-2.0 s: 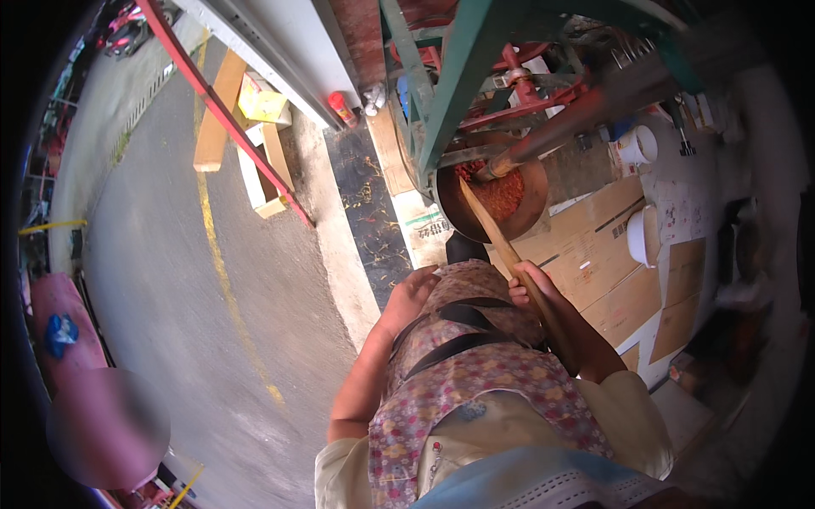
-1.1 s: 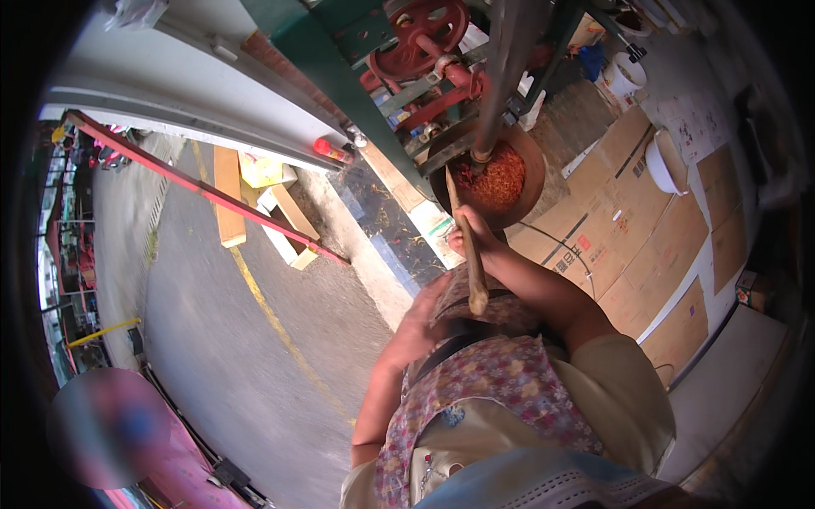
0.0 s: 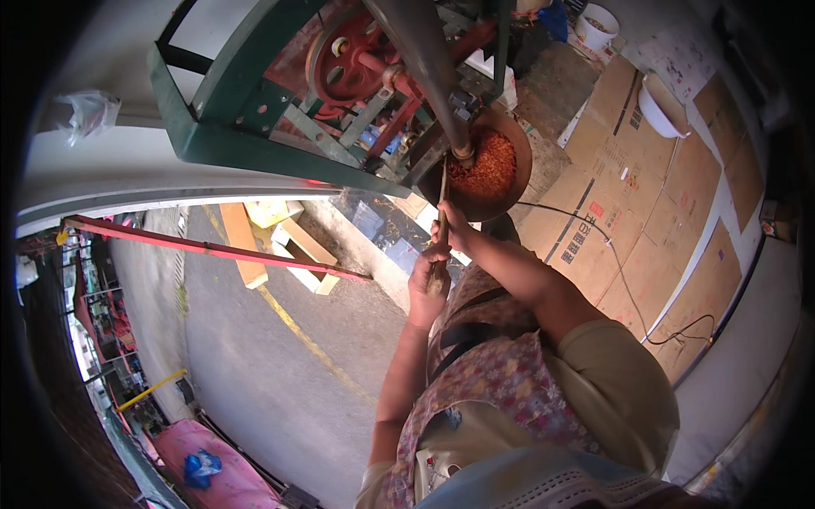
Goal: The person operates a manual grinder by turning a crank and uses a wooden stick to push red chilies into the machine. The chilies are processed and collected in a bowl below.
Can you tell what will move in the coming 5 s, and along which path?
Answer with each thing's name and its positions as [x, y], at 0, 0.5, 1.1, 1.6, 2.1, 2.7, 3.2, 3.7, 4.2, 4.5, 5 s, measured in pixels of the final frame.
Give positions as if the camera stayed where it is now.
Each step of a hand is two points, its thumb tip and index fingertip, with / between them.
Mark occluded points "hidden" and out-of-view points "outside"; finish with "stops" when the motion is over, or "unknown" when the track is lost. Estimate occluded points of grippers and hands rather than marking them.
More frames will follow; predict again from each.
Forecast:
long wooden stirring stick: [442, 223] [421, 243] [422, 248] [435, 227] [431, 244] [463, 239] [549, 206] [535, 200] [537, 226] [536, 221] [530, 223]
left hand: [442, 270]/[443, 257] [424, 297]/[419, 285] [416, 311]/[413, 301] [427, 270]/[419, 262] [424, 300]/[413, 292] [453, 311]/[446, 292] [439, 301]/[427, 272] [433, 298]/[426, 278] [459, 292]/[459, 271] [465, 292]/[466, 273] [473, 294]/[474, 276]
right hand: [437, 203]/[437, 213] [413, 222]/[412, 230] [411, 230]/[411, 239] [424, 211]/[425, 215] [415, 236]/[420, 235] [451, 231]/[451, 233] [542, 214]/[538, 197] [533, 207]/[523, 191] [535, 212]/[531, 231] [530, 204]/[527, 222] [525, 206]/[522, 223]

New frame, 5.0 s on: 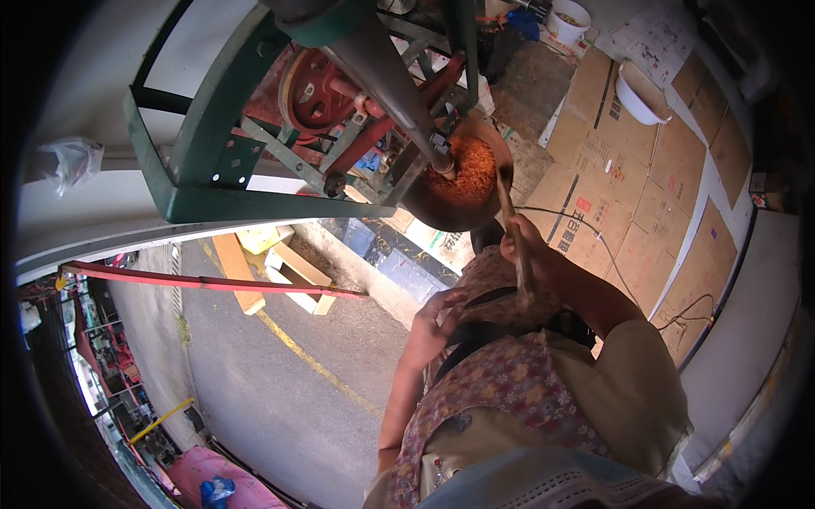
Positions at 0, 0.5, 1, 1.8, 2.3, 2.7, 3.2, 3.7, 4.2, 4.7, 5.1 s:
long wooden stirring stick: [514, 232] [495, 242] [436, 236] [420, 240] [414, 243] [427, 229] [416, 235] [424, 264] [438, 246] [439, 237] [421, 251]
left hand: [462, 310]/[461, 292] [479, 322]/[492, 290] [469, 283]/[463, 259] [422, 286]/[417, 279] [407, 289]/[398, 282] [427, 264]/[423, 257] [416, 275]/[412, 270] [412, 330]/[412, 326] [418, 296]/[414, 293] [432, 295]/[434, 289] [430, 314]/[430, 310]
right hand: [507, 215]/[507, 232] [486, 229]/[487, 249] [423, 223]/[429, 234] [408, 229]/[412, 227] [399, 241]/[401, 248] [416, 223]/[414, 232] [406, 226]/[407, 232] [417, 253]/[416, 260] [438, 226]/[435, 235] [433, 222]/[431, 228] [415, 240]/[411, 246]

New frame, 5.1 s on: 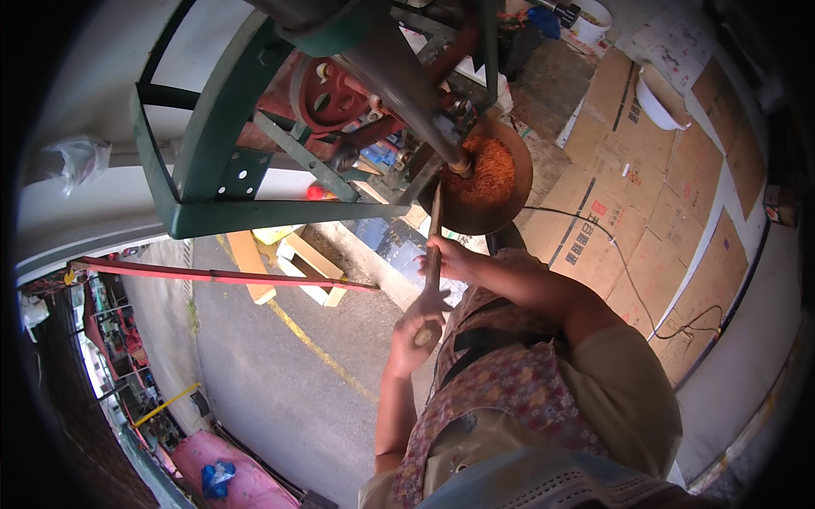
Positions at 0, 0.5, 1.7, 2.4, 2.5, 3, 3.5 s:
long wooden stirring stick: [434, 255] [433, 241] [468, 243] [465, 214] [455, 221] [463, 216] [460, 227]
left hand: [440, 321]/[441, 318] [430, 293]/[425, 289] [466, 319]/[469, 293] [459, 246]/[459, 243] [438, 256]/[443, 252] [454, 255]/[442, 254] [440, 267]/[433, 269]
right hand: [429, 241]/[425, 247] [421, 231]/[424, 231] [453, 232]/[456, 241] [453, 209]/[456, 215] [443, 215]/[443, 220] [453, 211]/[455, 215] [447, 221]/[445, 224]

